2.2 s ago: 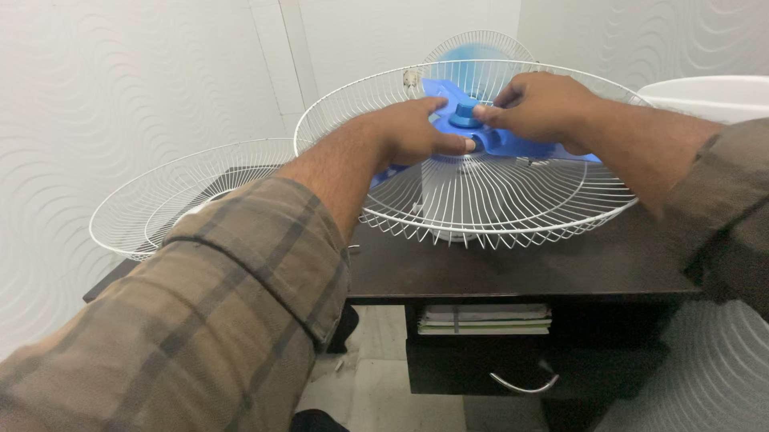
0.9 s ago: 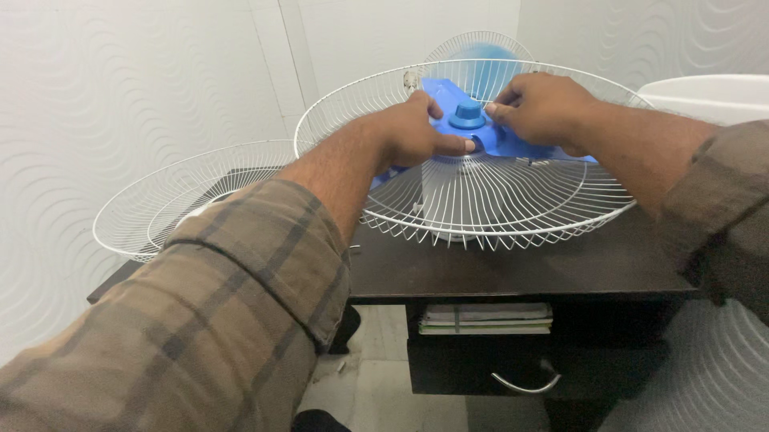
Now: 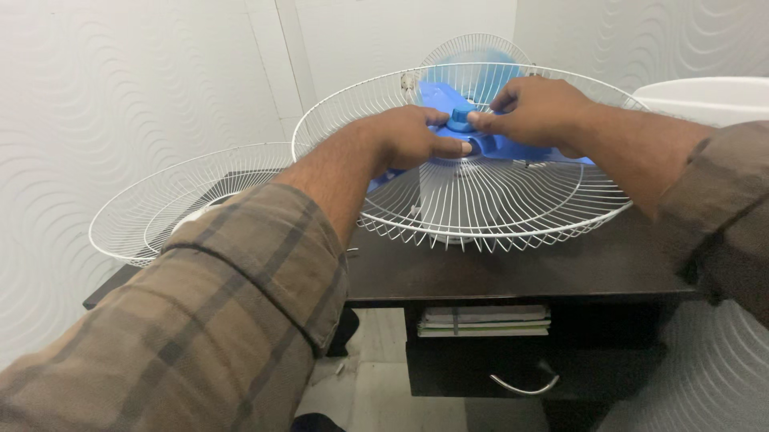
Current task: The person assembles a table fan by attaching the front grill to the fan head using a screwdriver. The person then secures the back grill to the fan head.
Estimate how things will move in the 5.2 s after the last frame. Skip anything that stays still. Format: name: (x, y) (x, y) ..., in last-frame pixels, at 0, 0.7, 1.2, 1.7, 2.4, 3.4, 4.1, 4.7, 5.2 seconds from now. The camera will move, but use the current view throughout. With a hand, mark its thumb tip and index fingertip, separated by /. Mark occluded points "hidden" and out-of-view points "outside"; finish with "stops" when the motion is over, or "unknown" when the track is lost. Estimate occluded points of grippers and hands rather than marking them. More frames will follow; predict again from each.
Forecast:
white table fan with blue blades: (507, 184) (512, 183) (514, 182) (511, 182) (509, 184) (512, 183) (511, 182) (511, 176) (508, 159)
blue blade cap: (463, 118) (470, 117) (470, 118) (467, 117) (466, 119) (468, 119) (466, 117) (468, 113) (459, 97)
left hand: (477, 152)/(448, 118) (471, 153)/(445, 124) (471, 152)/(440, 114) (471, 151)/(440, 106) (465, 156)/(441, 127) (470, 154)/(446, 122) (473, 152)/(444, 114) (465, 146)/(443, 120) (399, 132)/(372, 119)
right hand: (478, 123)/(504, 111) (486, 120)/(502, 109) (486, 116)/(501, 108) (480, 118)/(503, 109) (483, 126)/(500, 111) (481, 116)/(501, 109) (474, 130)/(508, 109) (479, 130)/(497, 111) (511, 121)/(524, 108)

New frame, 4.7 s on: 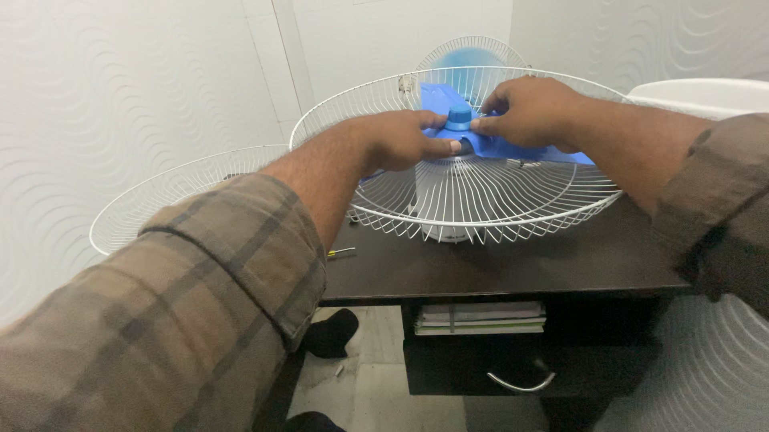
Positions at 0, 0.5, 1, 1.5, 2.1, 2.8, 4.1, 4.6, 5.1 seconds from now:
white table fan with blue blades: (505, 178) (501, 160) (506, 159) (509, 148) (508, 136) (509, 156) (525, 160) stops
blue blade cap: (459, 116) (470, 94) stops
left hand: (459, 148)/(438, 123) (395, 135)/(368, 122) (359, 138)/(281, 106) (424, 192)/(372, 171) (348, 129)/(313, 139) (360, 152)/(372, 160) (405, 133)/(413, 144) (410, 126)/(405, 136) (401, 131)/(391, 146)
right hand: (473, 132)/(491, 113) (505, 123)/(518, 110) (673, 58)/(697, 55) (701, 105)/(719, 112) (671, 169)/(694, 155) (680, 69)/(715, 50) (718, 117)/(745, 112) (712, 126)/(744, 122) (704, 120)/(743, 116)

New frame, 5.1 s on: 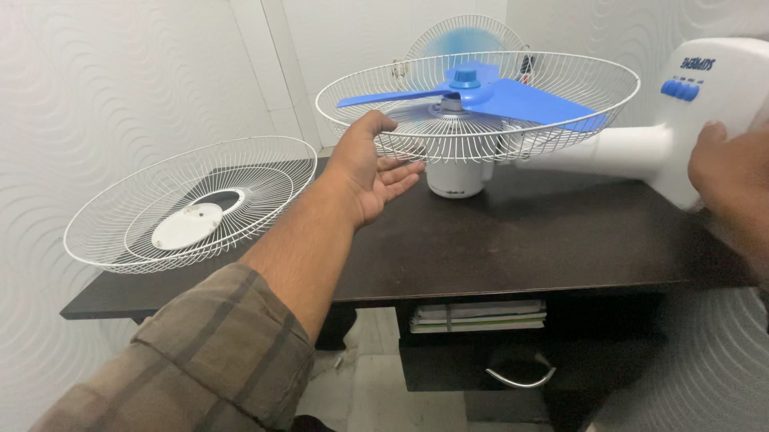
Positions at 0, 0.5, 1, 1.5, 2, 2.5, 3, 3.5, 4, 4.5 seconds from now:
yellow screwdriver: (331, 246) (331, 246) (331, 246) (306, 256) (375, 257) (397, 222) (449, 224) (447, 214) (446, 206) (463, 193)
small black rubber foot: hidden hidden hidden (350, 215) (350, 215) (350, 215) (350, 215) (365, 212) (381, 210) (399, 207)
left hand: (391, 121)/(382, 137) (379, 113)/(372, 129) (333, 187)/(335, 194) (299, 259)/(290, 240) (375, 265)/(377, 249) (358, 245)/(353, 238) (357, 231)/(339, 220) (354, 210)/(352, 197) (354, 210)/(348, 221) (389, 201)/(409, 204)
right hand: (708, 107)/(749, 103) (674, 74)/(700, 60) (587, 152)/(595, 170) (431, 228)/(443, 218) (398, 262)/(391, 240) (419, 232)/(421, 221) (460, 230)/(462, 220) (459, 226)/(465, 213) (457, 221)/(462, 207) (474, 210)/(465, 201)

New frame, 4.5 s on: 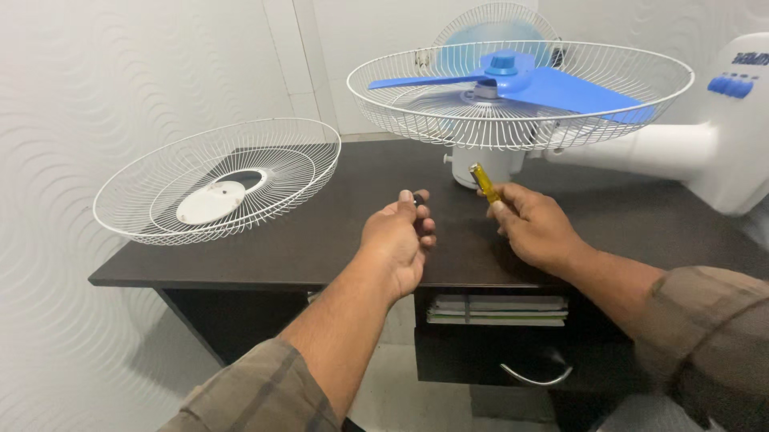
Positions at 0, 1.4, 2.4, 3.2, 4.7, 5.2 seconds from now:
white table fan with blue blades: (554, 143) (515, 133) (499, 135) (479, 149) (472, 144) (476, 142)
yellow screwdriver: (487, 187) (714, 94) outside (676, 106) (597, 114) (652, 83)
small black rubber foot: (417, 199) hidden hidden hidden (464, 46) (464, 63)
left hand: (407, 193)/(428, 197) (409, 137)/(410, 140) (391, 140)/(390, 151) (364, 122)/(366, 132) (455, 18)/(469, 51) (455, 41)/(455, 70)
right hand: (494, 207)/(485, 196) (648, 135)/(701, 124) (677, 104)/(717, 96) (627, 114)/(604, 111) (529, 149)/(526, 136) (646, 67)/(613, 110)

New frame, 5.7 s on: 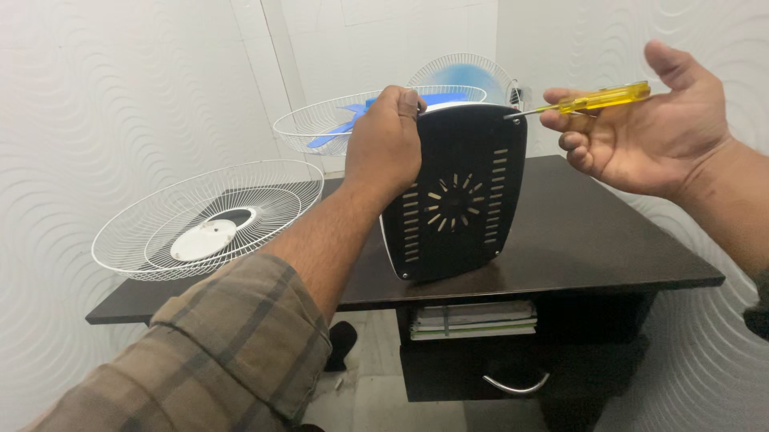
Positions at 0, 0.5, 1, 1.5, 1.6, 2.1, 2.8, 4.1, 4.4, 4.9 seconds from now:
yellow screwdriver: (589, 102) (559, 159) (553, 170) (557, 165) (562, 162) (563, 164) (551, 139) (538, 127) (567, 154) (531, 126)
right hand: (643, 57)/(559, 94) (550, 137)/(533, 146) (542, 146)/(528, 164) (548, 140)/(531, 159) (545, 136)/(529, 156) (534, 139)/(531, 160) (555, 158)/(567, 141) (541, 137)/(555, 134) (531, 117)/(515, 158) (518, 146)/(542, 151)

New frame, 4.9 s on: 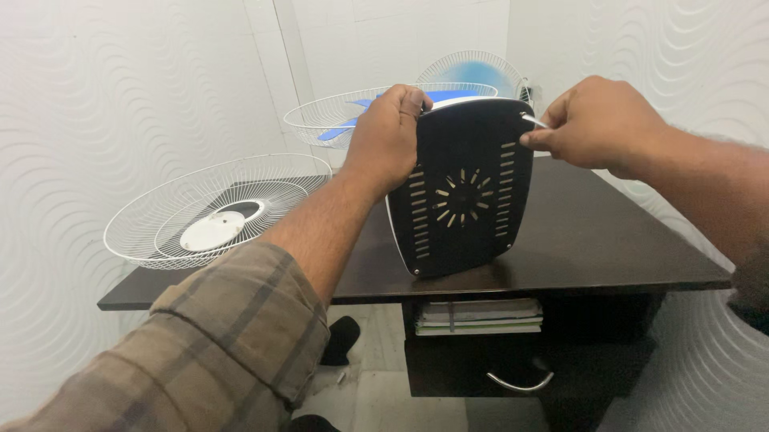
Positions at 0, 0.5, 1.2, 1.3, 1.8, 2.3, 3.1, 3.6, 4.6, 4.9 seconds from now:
yellow screwdriver: (541, 124) (575, 165) (577, 176) (569, 176) (576, 179) (561, 176) (534, 155) (532, 160) (592, 159) (591, 172)
small black rubber foot: hidden hidden hidden hidden hidden hidden (481, 88) (509, 90) (556, 92) (555, 105)
left hand: (417, 91)/(424, 110) (416, 88)/(425, 104) (413, 93)/(420, 109) (414, 93)/(421, 110) (413, 93)/(420, 110) (411, 88)/(425, 109) (483, 76)/(490, 77) (469, 85)/(474, 81) (346, 238)/(340, 228) (344, 257)/(340, 254)
right hand: (526, 143)/(551, 149) (520, 115)/(525, 138) (511, 118)/(528, 140) (521, 105)/(517, 134) (518, 123)/(531, 127) (501, 108)/(508, 114) (485, 72)/(478, 97) (476, 75)/(472, 96) (559, 85)/(558, 95) (561, 99)/(559, 110)

